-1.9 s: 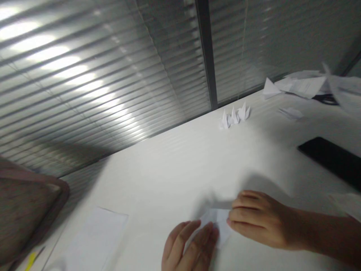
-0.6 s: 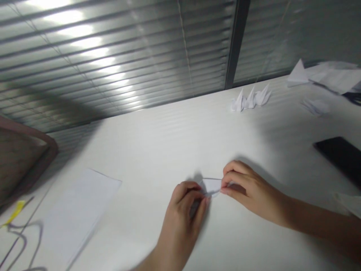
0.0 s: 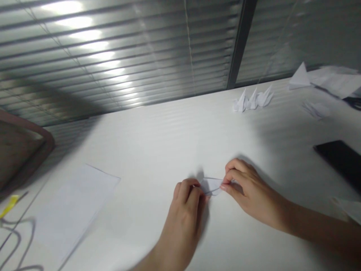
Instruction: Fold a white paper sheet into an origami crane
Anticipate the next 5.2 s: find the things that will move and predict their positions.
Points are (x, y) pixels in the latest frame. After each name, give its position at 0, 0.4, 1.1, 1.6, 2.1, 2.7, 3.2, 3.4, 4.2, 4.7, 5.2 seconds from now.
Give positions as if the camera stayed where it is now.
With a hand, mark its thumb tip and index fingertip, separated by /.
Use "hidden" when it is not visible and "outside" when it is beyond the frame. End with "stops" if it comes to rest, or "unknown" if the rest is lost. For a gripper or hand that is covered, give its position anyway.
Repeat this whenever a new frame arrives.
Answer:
left hand: (204, 197)/(208, 198) (204, 197)/(205, 205) (203, 196)/(202, 204) (204, 221)/(217, 201) (205, 226)/(216, 200) (203, 225)/(218, 197) (203, 223)/(218, 196) (205, 222)/(220, 195) (209, 221)/(222, 193) (213, 226)/(225, 194) (217, 230)/(228, 198)
right hand: (225, 183)/(225, 188) (224, 187)/(227, 191) (225, 189)/(227, 191) (223, 187)/(225, 190) (227, 185)/(229, 188) (228, 182)/(229, 187) (225, 181)/(228, 185) (226, 182)/(230, 186) (230, 179)/(233, 186) (230, 180)/(235, 187) (233, 180)/(237, 185)

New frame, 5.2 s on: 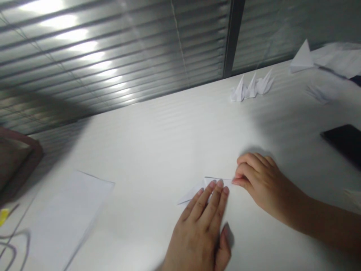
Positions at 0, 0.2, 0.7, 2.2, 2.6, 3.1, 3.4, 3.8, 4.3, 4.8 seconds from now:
left hand: (221, 230)/(230, 196) (220, 229)/(229, 193) (217, 230)/(229, 194) (208, 194)/(209, 201) (208, 193)/(209, 201) (208, 195)/(208, 202) (208, 196)/(208, 206) (205, 199)/(206, 207) stops
right hand: (235, 176)/(239, 181) (235, 176)/(239, 181) (241, 171)/(241, 174) (236, 182)/(238, 188) (238, 179)/(241, 184) (239, 184)/(238, 186) (238, 184)/(238, 188) (239, 182)/(238, 189) (239, 182)/(238, 189) (239, 184)/(239, 192)

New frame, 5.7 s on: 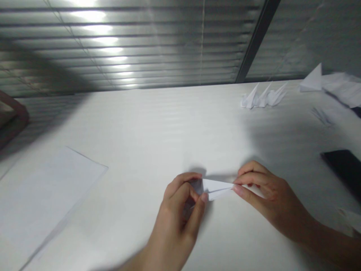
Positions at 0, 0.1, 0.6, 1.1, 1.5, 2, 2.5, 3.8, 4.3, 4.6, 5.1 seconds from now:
partly folded white origami paper: (210, 188) (210, 188) (221, 237) (225, 226) (225, 221) (228, 214) (229, 214) hidden hidden (219, 206) (221, 209)
left hand: (202, 194)/(201, 207) (202, 195)/(202, 207) (230, 217)/(226, 224) (226, 204)/(218, 190) (222, 199)/(227, 206) (226, 201)/(232, 208) (233, 206)/(228, 212) (223, 200)/(233, 214) (225, 201)/(231, 215) (217, 196)/(224, 208) (214, 193)/(220, 208)
right hand: (235, 186)/(233, 189) (235, 186)/(233, 190) (235, 201)/(235, 200) (230, 209)/(223, 210) (226, 206)/(218, 201) (235, 213)/(220, 204) (235, 214)/(223, 211) (244, 231)/(221, 220) (231, 229)/(225, 227) (239, 229)/(217, 211) (246, 232)/(221, 216)

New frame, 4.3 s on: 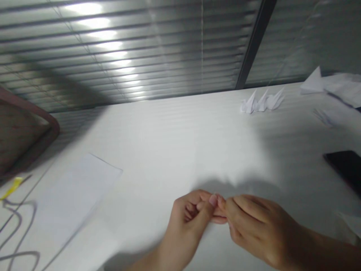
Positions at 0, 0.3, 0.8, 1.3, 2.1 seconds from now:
partly folded white origami paper: hidden (220, 204) (221, 207) (229, 213) (223, 202)
left hand: (224, 198)/(230, 211) (217, 194)/(225, 206) (214, 192)/(221, 206) (216, 191)/(224, 204) (221, 194)/(229, 208)
right hand: (231, 225)/(227, 225) (238, 224)/(219, 209) (244, 226)/(223, 213) (239, 212)/(223, 204) (246, 228)/(232, 222)

